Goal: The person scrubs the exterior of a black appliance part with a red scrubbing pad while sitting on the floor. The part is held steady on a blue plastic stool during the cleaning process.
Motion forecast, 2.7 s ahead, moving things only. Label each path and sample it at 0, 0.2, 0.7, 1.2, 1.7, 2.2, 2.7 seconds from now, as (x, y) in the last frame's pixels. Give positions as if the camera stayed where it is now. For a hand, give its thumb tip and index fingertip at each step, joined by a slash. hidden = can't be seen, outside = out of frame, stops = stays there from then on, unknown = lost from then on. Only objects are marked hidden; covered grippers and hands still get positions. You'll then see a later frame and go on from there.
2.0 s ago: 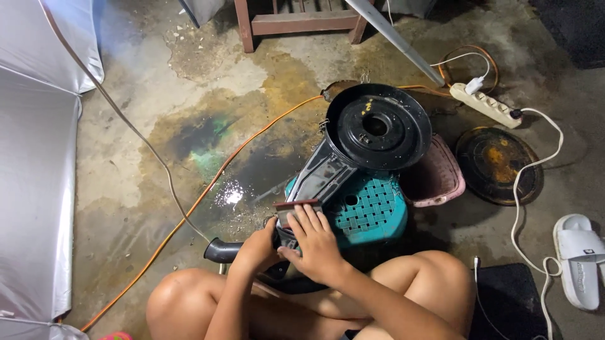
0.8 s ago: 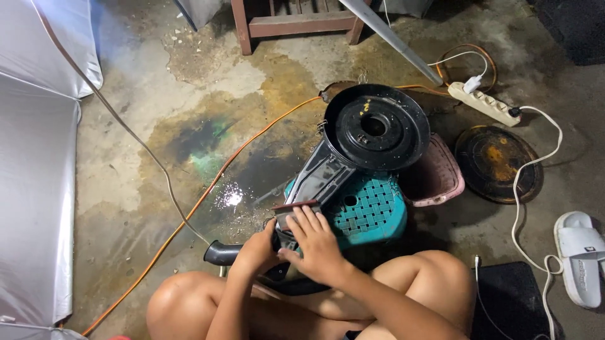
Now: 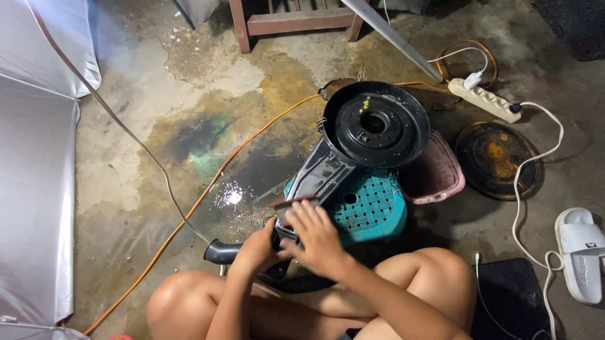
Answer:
red and gray scrubbing pad: (297, 211) (315, 188) (298, 210) (303, 204) (312, 187) (297, 209) (304, 199)
right hand: (279, 244)/(286, 212) (291, 217)/(303, 189) (280, 247)/(288, 213) (285, 233)/(290, 205) (291, 215)/(303, 188) (281, 243)/(289, 212) (286, 228)/(292, 200)

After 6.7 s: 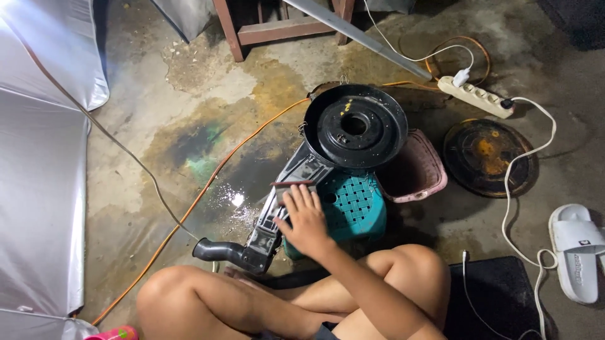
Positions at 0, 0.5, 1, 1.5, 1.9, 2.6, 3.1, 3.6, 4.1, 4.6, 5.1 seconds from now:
red and gray scrubbing pad: (293, 193) (285, 199) (286, 196) (300, 187) (292, 198) (288, 202) (304, 182) (295, 194) (294, 197) (307, 181) (286, 206)
right hand: (273, 220)/(284, 194) (266, 229)/(276, 201) (270, 224)/(277, 198) (279, 219)/(287, 189) (271, 231)/(278, 201) (271, 234)/(276, 207) (289, 205)/(292, 184) (275, 221)/(281, 197) (278, 223)/(282, 200) (289, 203)/(294, 182) (269, 237)/(273, 210)

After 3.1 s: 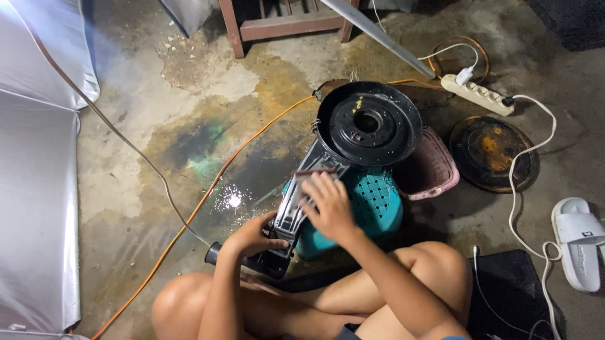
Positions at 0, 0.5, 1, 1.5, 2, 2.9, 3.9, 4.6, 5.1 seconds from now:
red and gray scrubbing pad: (315, 181) (308, 194) (306, 196) (317, 180) (298, 206) (313, 182) (304, 199) (296, 204) (311, 187)
right hand: (300, 205)/(303, 184) (288, 221)/(293, 196) (291, 223)/(293, 200) (300, 202)/(304, 181) (282, 238)/(285, 211) (299, 204)/(302, 184) (288, 227)/(289, 203) (283, 235)/(285, 209) (296, 211)/(297, 189)

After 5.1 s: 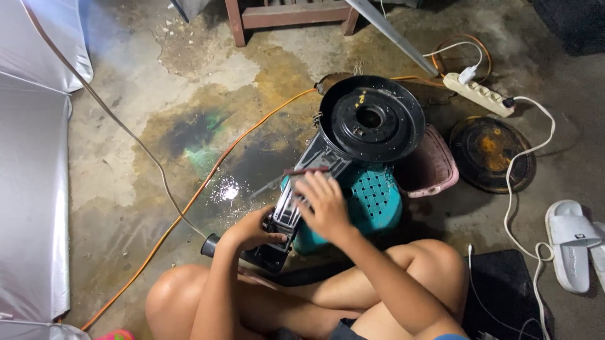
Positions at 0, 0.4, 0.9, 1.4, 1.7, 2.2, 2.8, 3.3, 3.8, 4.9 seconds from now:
red and gray scrubbing pad: (310, 180) (311, 177) (309, 182) (294, 200) (299, 195) (305, 187) (297, 198) (310, 180) (303, 190) (300, 195)
right hand: (294, 204)/(295, 182) (296, 200)/(299, 178) (290, 208)/(296, 184) (280, 233)/(282, 204) (283, 224)/(286, 199) (291, 214)/(292, 191) (281, 231)/(285, 202) (295, 204)/(298, 180) (285, 220)/(290, 193) (281, 227)/(285, 200)

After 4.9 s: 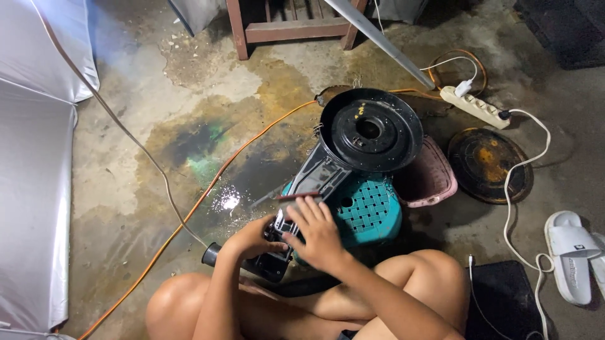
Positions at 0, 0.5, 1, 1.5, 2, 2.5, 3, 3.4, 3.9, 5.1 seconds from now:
red and gray scrubbing pad: (301, 204) (309, 193) (312, 193) (302, 203) (316, 187) (297, 210) (312, 189) (314, 186) (307, 197) (300, 206)
left hand: (284, 247)/(275, 217) (283, 249)/(275, 219) (284, 249)/(276, 218) (284, 249)/(275, 218) (282, 249)/(275, 219) (285, 250)/(276, 219) (283, 249)/(275, 218) (284, 249)/(275, 219) (284, 249)/(276, 218) (284, 259)/(270, 241)
right hand: (282, 235)/(287, 209) (293, 219)/(297, 196) (292, 218)/(298, 195) (288, 232)/(290, 206) (298, 212)/(304, 188) (279, 242)/(284, 214) (297, 212)/(300, 190) (299, 208)/(302, 187) (286, 224)/(291, 199) (278, 245)/(287, 209)

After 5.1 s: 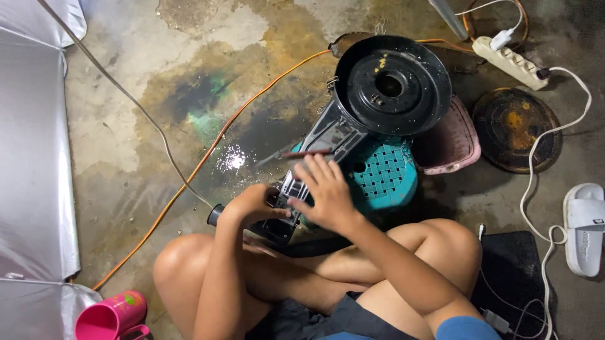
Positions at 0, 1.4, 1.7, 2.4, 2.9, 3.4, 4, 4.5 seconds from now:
red and gray scrubbing pad: (310, 163) (325, 116) (326, 112) (324, 117) (314, 156) (333, 146) (330, 153) (310, 171)
right hand: (285, 203)/(295, 166) (290, 136)/(318, 113) (293, 130)/(321, 107) (296, 138)/(320, 115) (294, 191)/(307, 154) (315, 174)/(321, 151) (319, 168)/(321, 153) (301, 187)/(293, 179)

